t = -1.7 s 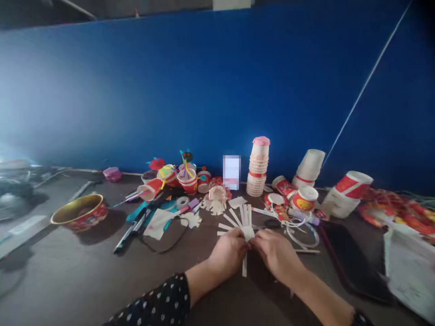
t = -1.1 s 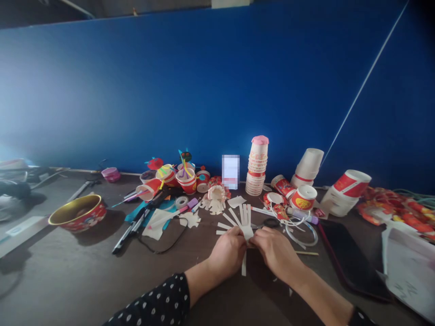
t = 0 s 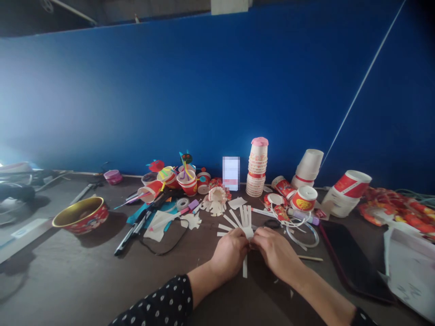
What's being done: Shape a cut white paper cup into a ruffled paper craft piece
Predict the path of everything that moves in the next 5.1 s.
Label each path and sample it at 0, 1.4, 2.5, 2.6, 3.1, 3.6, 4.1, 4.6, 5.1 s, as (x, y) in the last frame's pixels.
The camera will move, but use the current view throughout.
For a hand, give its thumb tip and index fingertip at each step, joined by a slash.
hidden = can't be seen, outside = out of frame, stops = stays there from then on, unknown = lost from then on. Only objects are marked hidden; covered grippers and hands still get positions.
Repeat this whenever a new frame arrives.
thin wooden stick: (284, 253) (286, 253) (292, 253) (293, 254) (294, 256) (293, 258) (293, 258) (287, 260) (290, 262)
left hand: (246, 246)/(249, 252) (248, 245)/(247, 252) (246, 246)/(247, 250) (246, 246)/(248, 251) (246, 246)/(247, 250) (248, 244)/(247, 250) (242, 255)/(244, 250) (249, 272)/(246, 264) (252, 268)/(248, 266)
right hand: (254, 241)/(253, 251) (267, 243)/(266, 253) (254, 243)/(250, 252) (253, 242)/(250, 251) (253, 243)/(250, 252) (260, 242)/(255, 247) (273, 253)/(271, 259) (266, 256)/(265, 262) (269, 255)/(268, 261)

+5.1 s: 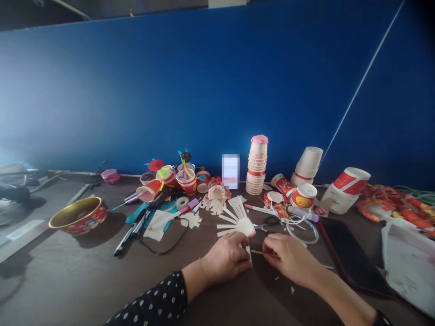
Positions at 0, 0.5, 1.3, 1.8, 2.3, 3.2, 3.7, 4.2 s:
thin wooden stick: (290, 259) (283, 257) (282, 254) stops
left hand: (253, 266)/(248, 264) (252, 264)/(248, 262) (246, 256)/(245, 259) (239, 256)/(249, 257) (246, 257)/(246, 262) (239, 261)/(246, 261) (241, 255)/(245, 259) (234, 257)/(244, 256)
right hand: (269, 252)/(269, 259) (261, 254)/(259, 262) (254, 257)/(252, 261) (252, 255)/(251, 260) (253, 253)/(250, 258) (257, 261)/(251, 266) (257, 258)/(251, 265) (256, 258)/(249, 262)

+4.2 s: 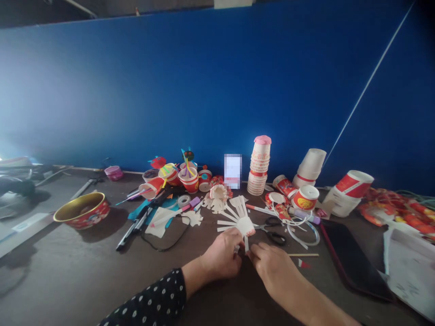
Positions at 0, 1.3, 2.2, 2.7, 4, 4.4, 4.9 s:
left hand: (235, 256)/(244, 255) (245, 250)/(247, 257) (246, 250)/(244, 257) (244, 252)/(246, 254) (245, 246)/(244, 253) stops
right hand: (256, 258)/(250, 261) (258, 254)/(249, 256) (260, 263)/(252, 266) (259, 263)/(251, 265) (261, 258)/(249, 252) (258, 259)/(250, 258) (257, 255)/(247, 253)

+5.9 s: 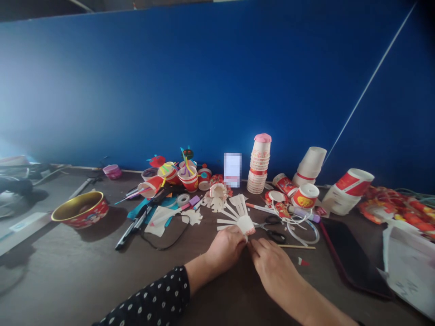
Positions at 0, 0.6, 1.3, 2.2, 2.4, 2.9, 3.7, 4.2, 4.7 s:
left hand: (245, 240)/(245, 249) (241, 242)/(246, 246) (243, 237)/(247, 243) (245, 236)/(247, 242) (245, 235)/(247, 241) (244, 235)/(247, 241) (245, 233)/(248, 236) stops
right hand: (259, 255)/(249, 252) (257, 251)/(247, 244) (258, 251)/(246, 245) (257, 245)/(244, 238) (258, 245)/(245, 242) (255, 243)/(245, 238) (256, 243)/(244, 241) (256, 241)/(242, 238) (256, 239)/(247, 238)

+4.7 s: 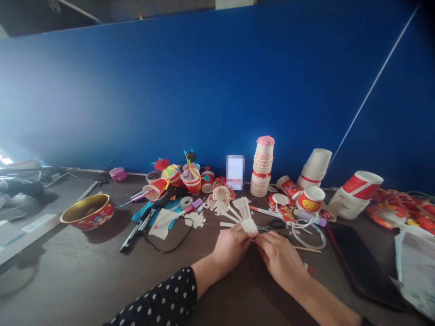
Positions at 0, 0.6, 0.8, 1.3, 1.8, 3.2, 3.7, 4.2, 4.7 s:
thin wooden stick: (284, 245) (287, 246) (290, 247) (297, 248) stops
right hand: (260, 243)/(251, 242) (263, 238)/(259, 246) (268, 237)/(263, 245) (257, 236)/(250, 235) (256, 236)/(253, 243) (254, 236)/(246, 235) (255, 236)/(250, 241) stops

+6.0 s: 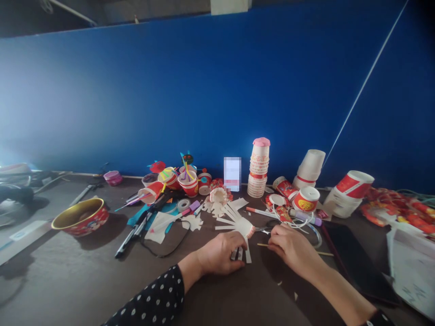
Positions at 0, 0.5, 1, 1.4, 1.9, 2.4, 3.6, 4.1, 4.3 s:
thin wooden stick: (294, 249) (284, 255) (281, 256) (283, 261) (284, 263) (284, 263) (284, 259) stops
left hand: (242, 265)/(248, 254) (250, 262)/(247, 258) (251, 260)/(248, 261) (247, 256)/(247, 261) (246, 263)/(249, 259) (248, 257)/(248, 262) (243, 255)/(246, 261) stops
right hand: (270, 243)/(273, 252) (261, 251)/(262, 258) (257, 256)/(258, 263) (256, 256)/(256, 266) (253, 256)/(251, 259) (256, 255)/(253, 259) (253, 254)/(250, 261) stops

